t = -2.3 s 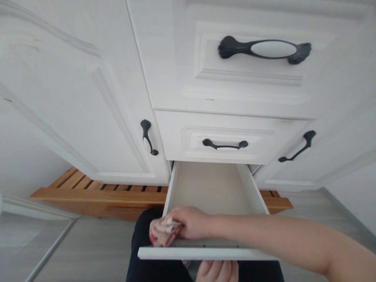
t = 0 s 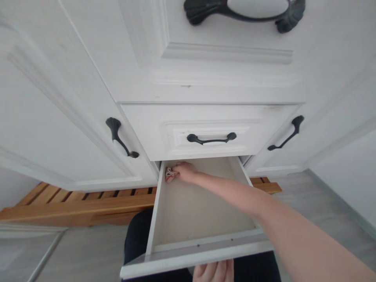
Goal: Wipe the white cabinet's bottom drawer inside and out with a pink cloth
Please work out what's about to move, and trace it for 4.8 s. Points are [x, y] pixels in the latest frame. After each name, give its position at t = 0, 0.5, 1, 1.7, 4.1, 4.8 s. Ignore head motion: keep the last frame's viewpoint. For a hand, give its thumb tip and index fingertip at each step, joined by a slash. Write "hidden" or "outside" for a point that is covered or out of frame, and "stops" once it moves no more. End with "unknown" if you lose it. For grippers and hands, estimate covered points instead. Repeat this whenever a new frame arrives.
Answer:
pink cloth with red lettering: [170, 174] [174, 227] hidden hidden [184, 215] [117, 267]
white drawer with black handle: [204, 231] [205, 225] [207, 225] stops
right hand: [173, 174]/[172, 175] [180, 223]/[180, 221] unknown

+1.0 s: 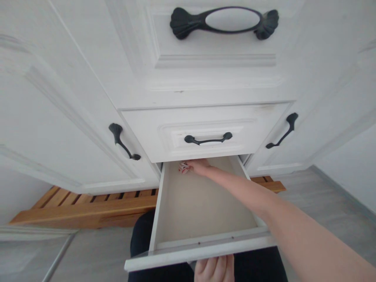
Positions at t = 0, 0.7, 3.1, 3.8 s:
pink cloth with red lettering: hidden hidden [185, 216] [120, 266]

